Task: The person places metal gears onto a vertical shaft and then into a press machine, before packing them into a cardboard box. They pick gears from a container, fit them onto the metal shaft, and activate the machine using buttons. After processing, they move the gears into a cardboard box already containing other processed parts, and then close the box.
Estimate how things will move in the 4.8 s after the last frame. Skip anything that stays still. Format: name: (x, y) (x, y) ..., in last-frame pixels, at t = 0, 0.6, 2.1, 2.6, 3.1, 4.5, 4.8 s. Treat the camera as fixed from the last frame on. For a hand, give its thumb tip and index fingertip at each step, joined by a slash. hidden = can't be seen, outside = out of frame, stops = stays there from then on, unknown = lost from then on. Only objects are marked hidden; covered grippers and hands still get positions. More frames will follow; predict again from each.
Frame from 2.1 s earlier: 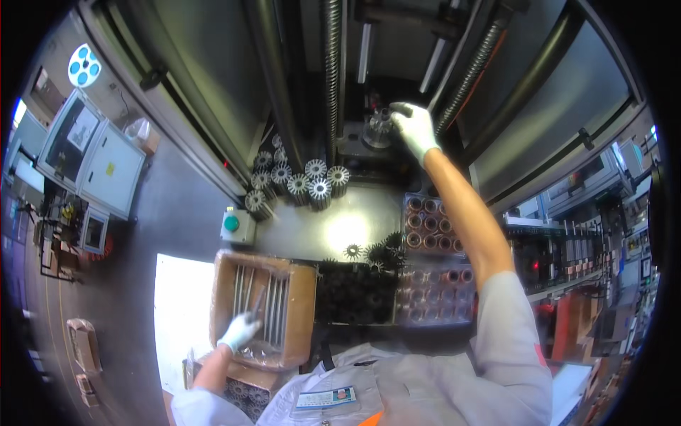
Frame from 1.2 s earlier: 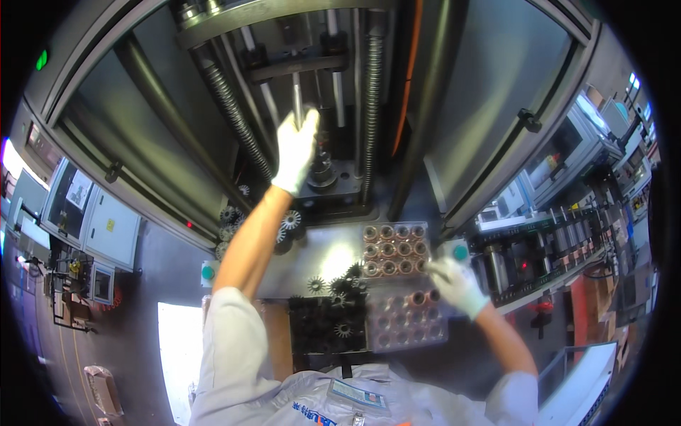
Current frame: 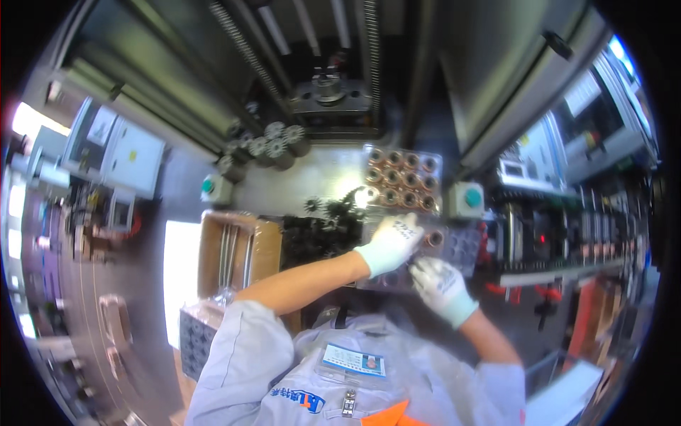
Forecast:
copper commutator ring: (414, 233) (281, 327) (218, 370) (224, 360) (226, 367) (228, 369) (254, 336)
pair of gear-like rotor cores: hidden hidden (174, 316) (245, 187) (241, 186) (224, 177) (224, 177)
pair of gear-like rotor cores: hidden hidden hidden hidden hidden (190, 332) (228, 219)
left hand: (416, 246)/(415, 238) (289, 335)/(288, 320) (227, 369)/(222, 364) (235, 362)/(228, 354) (237, 368)/(232, 363) (240, 371)/(231, 363) (268, 341)/(261, 332)
right hand: (418, 283)/(415, 269) (298, 300)/(279, 299) (197, 324)/(188, 313) (247, 202)/(249, 181) (252, 191)/(240, 176) (209, 345)/(198, 336) (236, 235)/(238, 217)

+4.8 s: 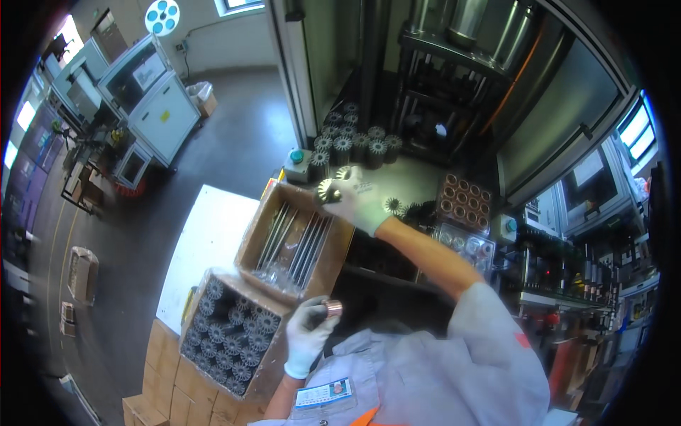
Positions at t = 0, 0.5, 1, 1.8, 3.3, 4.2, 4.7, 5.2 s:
gear-like rotor core: hidden (430, 121) (429, 119) (574, 272) hidden hidden hidden hidden
copper commutator ring: (333, 308) (393, 248) (390, 221) hidden (431, 131) hidden hidden hidden
pair of gear-like rotor cores: (336, 185) (355, 156) (355, 156) (355, 156) (355, 156) hidden hidden hidden
black toothed end plate: hidden hidden hidden hidden (404, 203) (452, 121) (437, 109) hidden
gear-like rotor core: hidden hidden hidden hidden (344, 161) (358, 164) (400, 141) (444, 92)
left hand: (336, 319)/(330, 308) (391, 263)/(387, 255) (384, 235)/(382, 230) (414, 134)/(413, 129) (320, 164)/(322, 150) (348, 182)/(343, 166) (392, 153)/(386, 139) (440, 107)/(444, 93)
right hand: (328, 206)/(334, 190) (377, 147)/(386, 127) (417, 120)/(434, 118) (566, 271)/(577, 273) (417, 203)/(408, 194) (458, 130)/(456, 120) (446, 111)/(445, 104) (425, 213)/(421, 212)

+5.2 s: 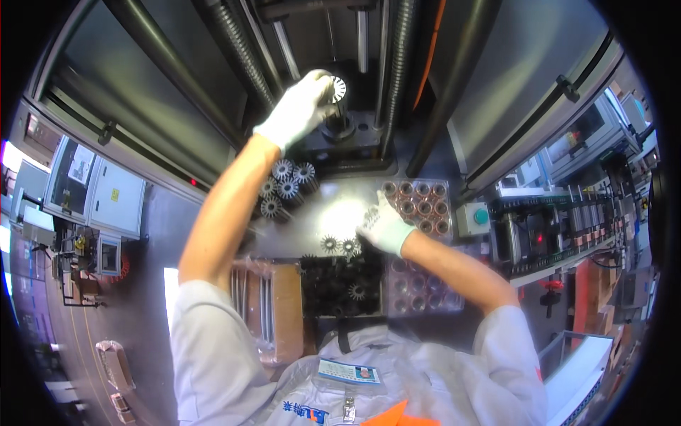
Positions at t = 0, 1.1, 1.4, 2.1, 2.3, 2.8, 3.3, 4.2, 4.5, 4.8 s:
copper commutator ring: (450, 258) (450, 258) (450, 258) (450, 258) (450, 258) (450, 258) (450, 258) (415, 262) (413, 284) (395, 301)
gear-like rotor core: (331, 89) (333, 119) stops
black toothed end plate: (370, 216) (352, 207) (346, 125) (334, 105) (332, 109) (332, 109) (332, 109) hidden hidden hidden
steel shaft: hidden (252, 287) (248, 288) (253, 202) (300, 94) (311, 38) (325, 40) hidden hidden hidden
clear plastic tray: (424, 285) (424, 285) (424, 285) (424, 285) (424, 285) (424, 285) (424, 285) (454, 331) (458, 275) (457, 254)
left hand: (334, 111)/(331, 91) (261, 288)/(255, 283) (257, 296)/(249, 288) (273, 216)/(265, 202) (319, 120)/(321, 120) (328, 24)/(328, 39) (410, 233)/(411, 217) (415, 262)/(411, 261) (417, 288)/(407, 280) (401, 304)/(389, 298)
right hand: (368, 233)/(364, 231) (364, 200)/(358, 189) (356, 124)/(352, 113) (353, 116)/(337, 102) (371, 147)/(363, 129) (481, 283)/(479, 273) (499, 218)/(499, 199) (470, 337)/(466, 334) (467, 295)/(467, 294) (453, 277)/(455, 281)

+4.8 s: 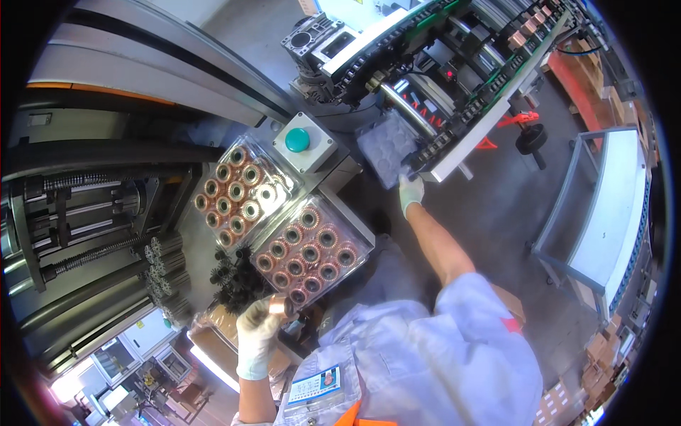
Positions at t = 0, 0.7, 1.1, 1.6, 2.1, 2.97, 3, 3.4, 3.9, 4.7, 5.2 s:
copper commutator ring: (280, 307) (289, 316) (294, 340) (292, 410) outside (285, 415) (284, 415) (266, 399) (252, 368) (220, 324) (160, 241)
gear-like rotor core: (124, 204) (124, 204) (124, 204) (124, 204) (124, 204) (124, 204) (124, 204) (124, 204) (124, 204) (137, 186) (139, 264)
steel shaft: hidden hidden hidden hidden hidden hidden hidden hidden hidden (88, 235) (72, 359)
pair of gear-like rotor cores: hidden hidden hidden (264, 420) (285, 414) (185, 324) (185, 314) (175, 285) (174, 302) stops
left hand: (275, 318)/(280, 302) (281, 326)/(286, 311) (298, 348)/(298, 332) (298, 412)/(294, 403) outside (292, 415)/(288, 412) (292, 414)/(286, 410) (273, 399)/(268, 394) (258, 370)/(256, 358) (224, 328)/(228, 316) (164, 239)/(161, 237)
right hand: (401, 175)/(409, 175) (393, 187)/(388, 172) (404, 175)/(397, 161) (380, 285)/(375, 280) (290, 400)/(296, 407) (198, 327)/(182, 312) (196, 315)/(180, 299) (186, 290)/(178, 285) (166, 218)/(152, 185) (145, 192)/(148, 160) (162, 263)/(165, 240)

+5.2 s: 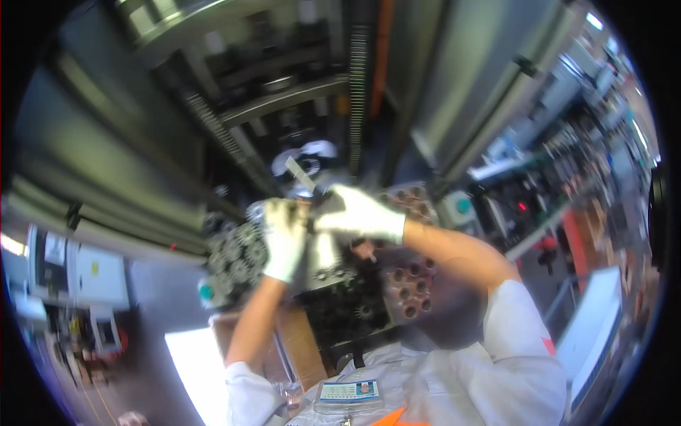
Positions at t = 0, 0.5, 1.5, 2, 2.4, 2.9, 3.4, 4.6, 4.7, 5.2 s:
copper commutator ring: (302, 209) hidden hidden (300, 172) hidden hidden hidden hidden hidden hidden
gear-like rotor core: (329, 207) (547, 182) hidden hidden hidden hidden hidden hidden hidden hidden
black toothed end plate: hidden hidden hidden (336, 263) (336, 252) (340, 250) (293, 137) hidden hidden hidden
gear-like rotor core: hidden hidden hidden (257, 278) (258, 278) (265, 288) (266, 271) (293, 147) (285, 147) (294, 150)
black toothed end plate: hidden hidden hidden hidden hidden hidden hidden (334, 274) (317, 273) (314, 271)
left hand: (299, 210)/(294, 207) (292, 172)/(288, 168) (296, 181)/(296, 170) (214, 293)/(207, 280) (261, 292)/(254, 276) (271, 300)/(265, 291) (275, 289)/(255, 286) (298, 158)/(291, 144) (291, 159)/(282, 147) (293, 355)/(271, 337)
right hand: (319, 225)/(325, 210) (537, 188)/(548, 182) (487, 226)/(488, 206) (335, 260)/(335, 257) (344, 251)/(328, 245) (347, 244)/(336, 230) (302, 133)/(296, 121) (330, 258)/(317, 247) (324, 270)/(308, 259) (334, 260)/(311, 259)

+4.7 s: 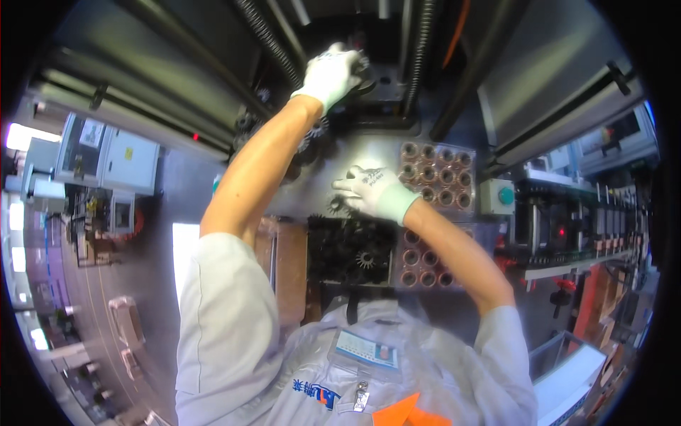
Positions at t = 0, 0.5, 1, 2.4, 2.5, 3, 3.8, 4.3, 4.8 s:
black toothed end plate: (343, 202) (340, 199) (361, 186) (364, 55) (364, 55) (364, 55) hidden hidden hidden
steel shaft: hidden hidden (272, 249) outside outside outside hidden hidden hidden
left hand: (359, 80)/(353, 66) (287, 274)/(275, 249) (267, 267)/(264, 256) (364, 11)/(364, 12) outside outside (344, 350)/(335, 327) (261, 411)/(255, 405) outside
right hand: (351, 203)/(340, 186) (365, 196)/(343, 186) (370, 195)/(368, 184) (432, 151)/(425, 131) (465, 194)/(462, 177) (538, 202)/(545, 182) (512, 185)/(508, 164) (319, 357)/(294, 354) (221, 416)/(215, 409)

